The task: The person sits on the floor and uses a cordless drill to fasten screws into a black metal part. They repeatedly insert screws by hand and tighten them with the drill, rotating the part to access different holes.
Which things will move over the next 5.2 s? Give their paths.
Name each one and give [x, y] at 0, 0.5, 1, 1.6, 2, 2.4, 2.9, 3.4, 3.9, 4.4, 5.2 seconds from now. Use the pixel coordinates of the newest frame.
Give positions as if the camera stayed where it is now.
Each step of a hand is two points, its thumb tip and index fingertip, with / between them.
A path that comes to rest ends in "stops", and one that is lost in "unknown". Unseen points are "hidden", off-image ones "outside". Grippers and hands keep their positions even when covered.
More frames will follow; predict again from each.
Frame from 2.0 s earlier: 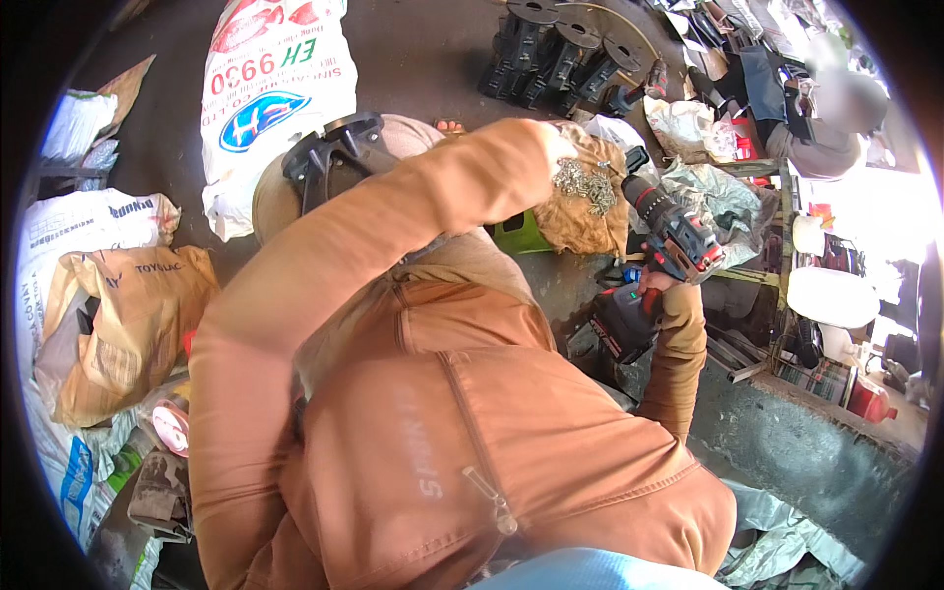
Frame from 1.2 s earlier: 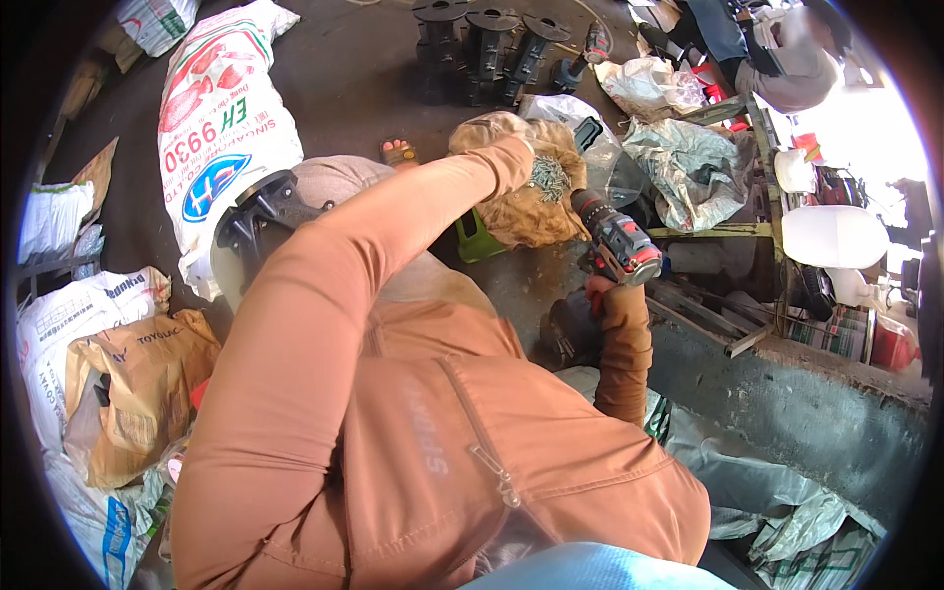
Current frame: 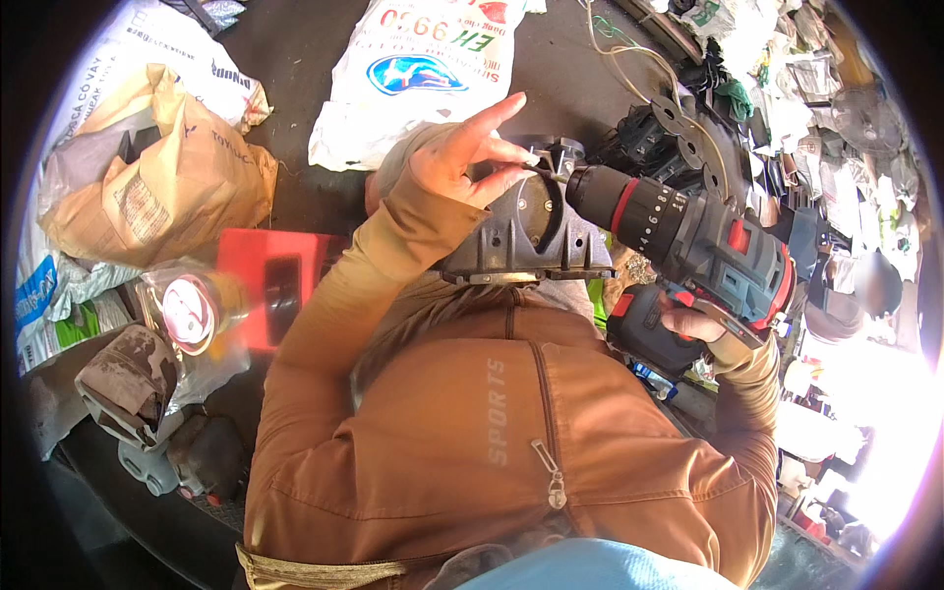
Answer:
red and grey cordless drill: [696, 254] [690, 249] [653, 192] [600, 159] [598, 169] [585, 186] [570, 181] [574, 181] [717, 289] [665, 352] [700, 349]
black triangular metal part: [527, 224] [527, 224] [527, 224] [527, 224] [527, 224] [527, 224] [535, 237] [533, 232] [533, 218] [572, 218] [572, 218]
small silver screw: [528, 167] [513, 166] [487, 176] [484, 188] [481, 191] [483, 196] hidden hidden hidden hidden hidden
left hand: [515, 175]/[513, 94] [504, 174]/[500, 92] [477, 185]/[460, 125] [467, 200]/[470, 154] [467, 201]/[466, 159] [470, 207]/[469, 167] [479, 255]/[482, 216] [499, 247]/[469, 217] [470, 255]/[458, 216] [464, 177]/[487, 140] [609, 226]/[617, 223]
right hand: [670, 322]/[659, 269] [669, 311]/[652, 264] [673, 291]/[649, 252] [663, 233]/[630, 204] [649, 233]/[621, 206] [618, 231]/[594, 208] [580, 216]/[560, 197] [593, 221]/[578, 204] [687, 316]/[686, 297] [642, 364]/[643, 366] [680, 373]/[683, 355]

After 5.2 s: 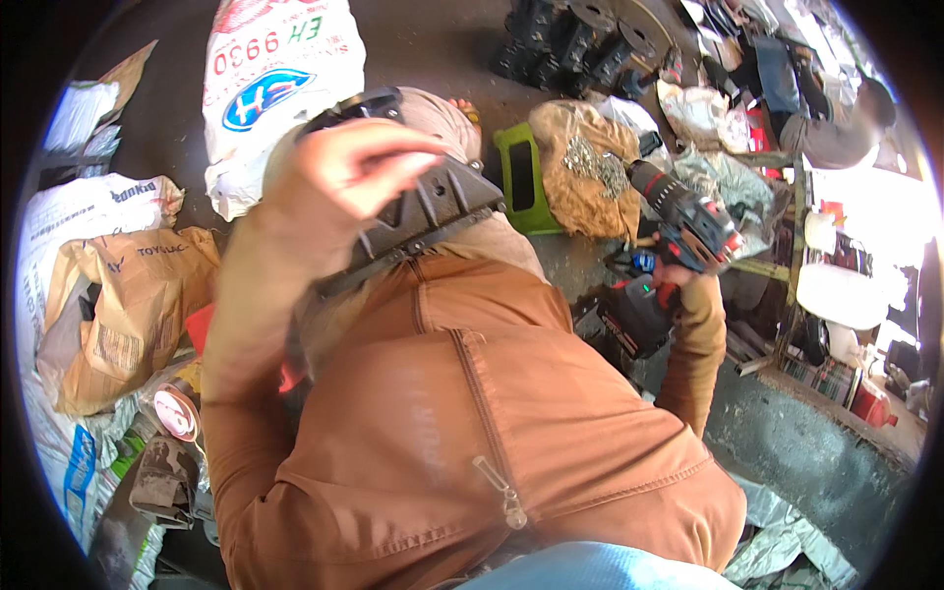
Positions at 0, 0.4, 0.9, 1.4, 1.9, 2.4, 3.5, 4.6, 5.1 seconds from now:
red and grey cordless drill: [679, 236] [642, 227] hidden hidden hidden hidden [320, 190] [626, 314] [623, 308]
black triangular metal part: [406, 204] [406, 204] [406, 204] [406, 204] [406, 204] [406, 204] [406, 204] [373, 199] [386, 195]
small silver screw: hidden [404, 97] [344, 165] [324, 198] [310, 226] [315, 246] hidden hidden hidden
left hand: [420, 163]/[440, 150] [414, 110]/[447, 106] [331, 180]/[330, 161] [317, 209]/[314, 193] [303, 236]/[298, 224] [308, 256]/[305, 250] [323, 258]/[314, 251] [307, 175]/[307, 155] [326, 185]/[321, 174]
right hand: [662, 273]/[661, 249] [628, 260]/[614, 207] unknown

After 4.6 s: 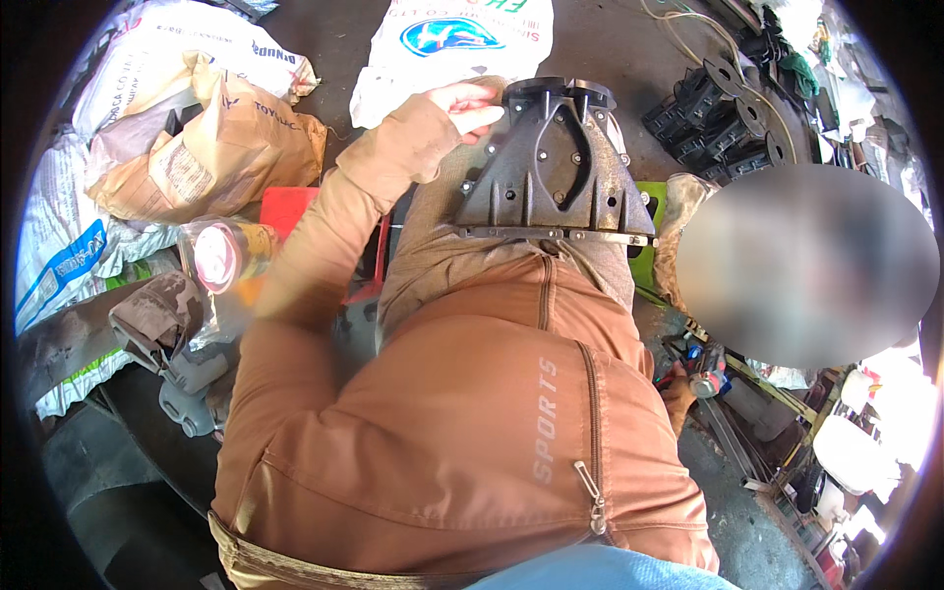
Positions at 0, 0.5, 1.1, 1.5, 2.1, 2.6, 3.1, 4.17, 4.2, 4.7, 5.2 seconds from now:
red and grey cordless drill: [699, 376] [683, 365] [674, 355] stops
black triangular metal part: [558, 165] [568, 167] [576, 172] [715, 206] [612, 188] [693, 153] [572, 193] [545, 184] [544, 186] [527, 181] [531, 183]
left hand: [495, 115]/[495, 100] [506, 134]/[497, 123] [543, 146]/[536, 138] [610, 139]/[636, 108] [534, 175]/[547, 162] [588, 223]/[606, 151] [492, 186]/[518, 164] [498, 214]/[521, 174] [500, 215]/[523, 177] [493, 211]/[529, 186] [496, 209]/[534, 183]
right hand: [660, 358]/[663, 360] [616, 324]/[620, 327] [609, 325]/[615, 329] [678, 324]/[771, 245] [554, 295]/[535, 278] [689, 249]/[687, 171] [730, 196]/[736, 135] [614, 229]/[617, 217] [587, 231]/[587, 218] [550, 240]/[548, 236] [564, 245]/[551, 236]

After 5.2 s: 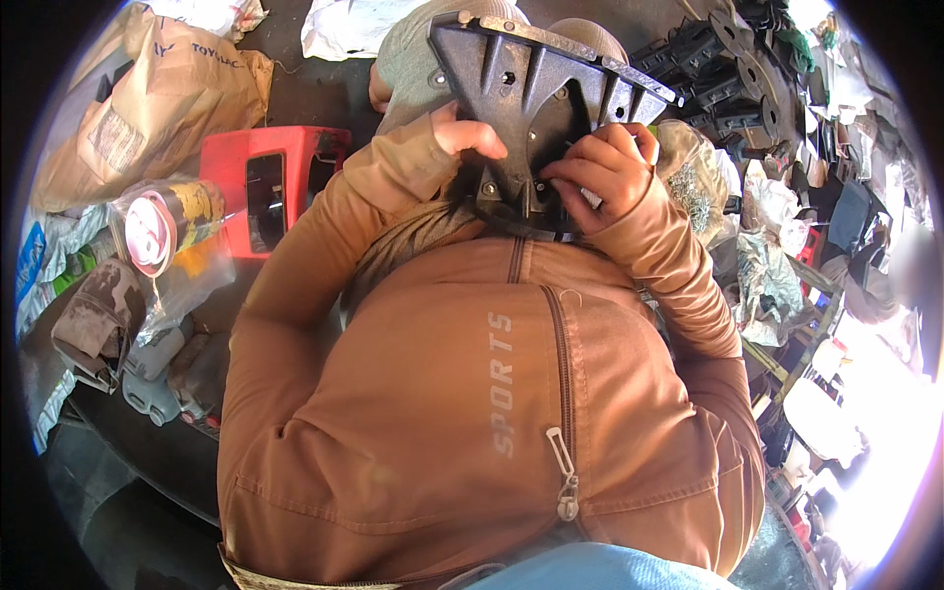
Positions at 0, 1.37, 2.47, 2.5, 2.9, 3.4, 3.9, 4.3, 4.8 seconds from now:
black triangular metal part: [543, 118] [540, 118] [640, 171] [632, 158] [507, 94] [489, 99] [496, 93] [492, 96] [506, 104]
left hand: [488, 145]/[528, 116] [480, 145]/[523, 119] [581, 170]/[636, 135] [577, 166]/[623, 109] [455, 120]/[474, 91] [431, 128]/[450, 95] [435, 124]/[459, 102] [432, 129]/[452, 90] [451, 134]/[469, 95]
right hand: [566, 191]/[554, 180] [580, 206]/[547, 187] [608, 140]/[589, 117] [611, 144]/[595, 121] [678, 192]/[681, 170] [661, 221]/[657, 220] [663, 193]/[666, 190] [664, 200]/[667, 200] [686, 197]/[684, 198]

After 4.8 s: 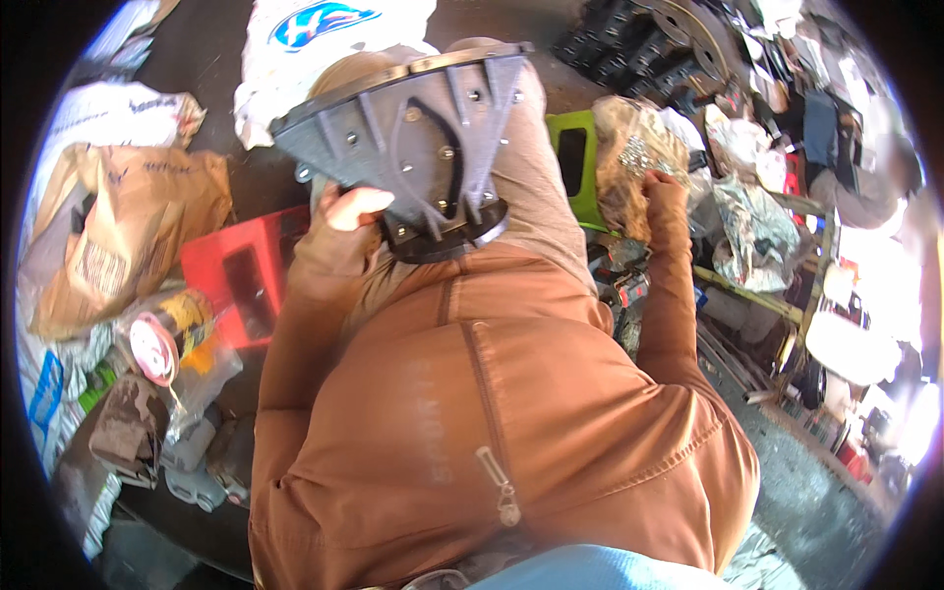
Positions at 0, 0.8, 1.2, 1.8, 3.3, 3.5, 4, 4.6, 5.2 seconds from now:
left hand: [375, 198]/[383, 153] [391, 188]/[405, 142] [395, 186]/[410, 145] [394, 186]/[409, 141] [378, 188]/[400, 133] [382, 187]/[404, 135] [387, 190]/[404, 142] [387, 182]/[402, 139] [362, 195]/[379, 151]
right hand: [645, 170]/[644, 171] [462, 195]/[461, 193] [472, 195]/[462, 188] [498, 179]/[462, 191] [496, 196]/[454, 192] [496, 194]/[460, 190] [496, 195]/[461, 194] [491, 196]/[454, 194] [646, 186]/[646, 182]

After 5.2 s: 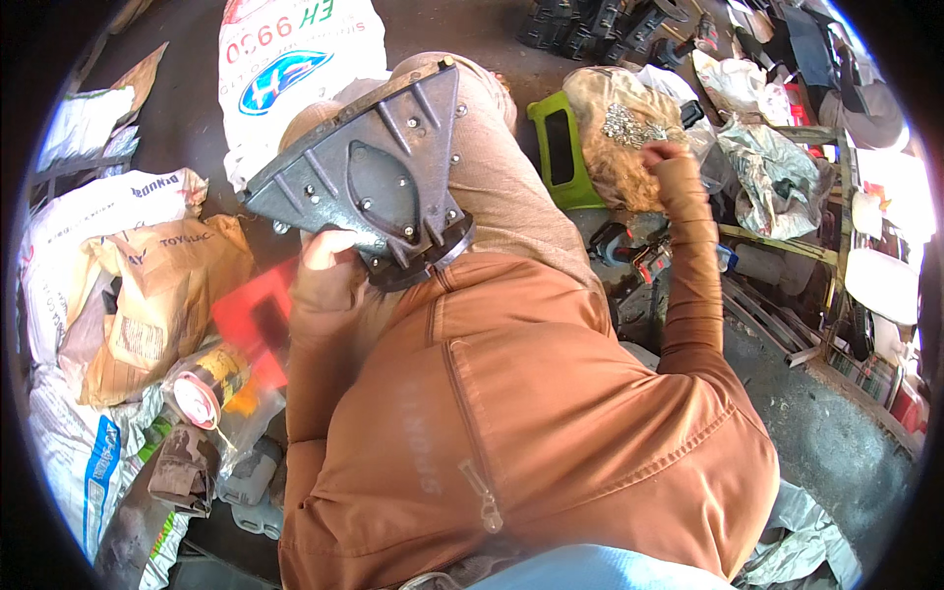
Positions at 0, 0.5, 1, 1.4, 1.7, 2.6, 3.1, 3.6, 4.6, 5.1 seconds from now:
black triangular metal part: [373, 177] [379, 177] [401, 177] [366, 182] [365, 181] [370, 177] [370, 176] [375, 176] [382, 180] [378, 183]
left hand: [341, 236]/[350, 191] [353, 238]/[349, 197] [366, 228]/[374, 186] [372, 226]/[373, 218] [374, 227]/[374, 218] [373, 230]/[381, 229] [367, 230]/[373, 205] [376, 236]/[379, 215] [361, 228]/[378, 187] [356, 227]/[374, 190]
right hand: [640, 153]/[641, 148] [623, 142]/[628, 146] [601, 108]/[601, 110] [390, 194]/[380, 184] [391, 189]/[382, 182] [399, 197]/[383, 192] [401, 197]/[385, 187] [402, 196]/[385, 191] [436, 196]/[399, 203] [433, 200]/[394, 208]

